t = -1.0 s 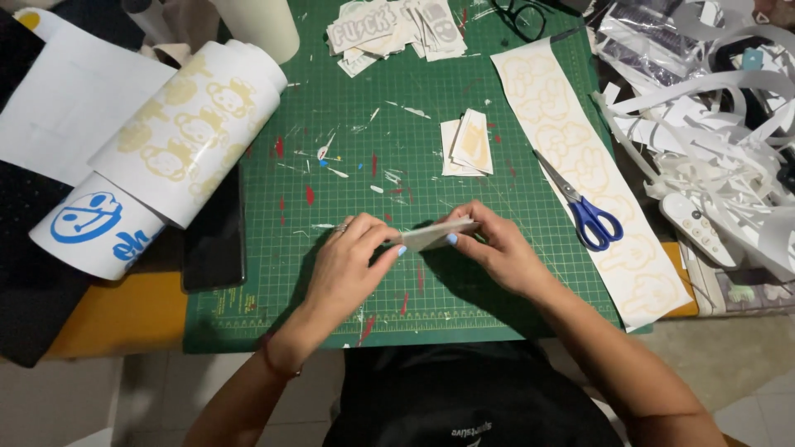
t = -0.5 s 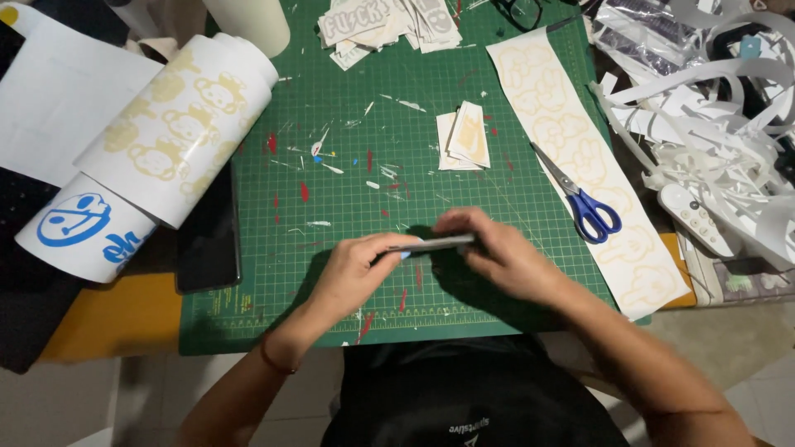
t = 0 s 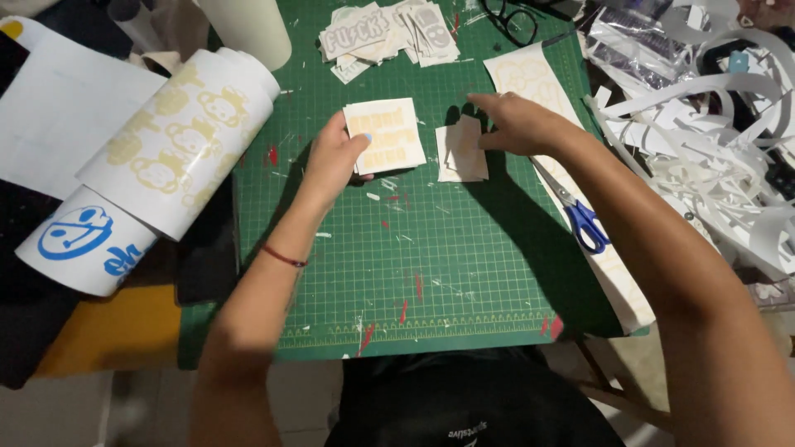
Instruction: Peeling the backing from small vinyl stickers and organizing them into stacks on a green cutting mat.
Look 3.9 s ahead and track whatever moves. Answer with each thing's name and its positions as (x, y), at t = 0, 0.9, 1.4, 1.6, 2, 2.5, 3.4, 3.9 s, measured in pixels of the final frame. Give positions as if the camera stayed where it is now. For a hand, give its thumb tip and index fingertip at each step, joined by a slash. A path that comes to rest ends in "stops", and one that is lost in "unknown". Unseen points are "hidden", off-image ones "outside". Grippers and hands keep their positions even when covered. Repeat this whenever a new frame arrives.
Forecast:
stack of larger square stickers with yellow lettering: (384, 135) (383, 145) (378, 112) (380, 111) (389, 128) (381, 117) (304, 100) (295, 97)
small stack of narrow yellow-print stickers: (462, 151) (461, 161) (395, 129) (387, 124) (388, 139) (380, 143) (303, 109) (295, 104)
left hand: (368, 138)/(366, 119) (367, 147)/(363, 125) (355, 125)/(360, 114) (374, 139)/(361, 120) (377, 155)/(375, 125) (371, 150)/(360, 115) (269, 114)/(255, 84) (281, 115)/(272, 87)
right hand: (484, 142)/(470, 101) (477, 158)/(468, 130) (399, 133)/(417, 114) (394, 135)/(421, 105) (396, 147)/(408, 134) (399, 146)/(404, 126) (327, 109)/(334, 87) (324, 96)/(329, 75)

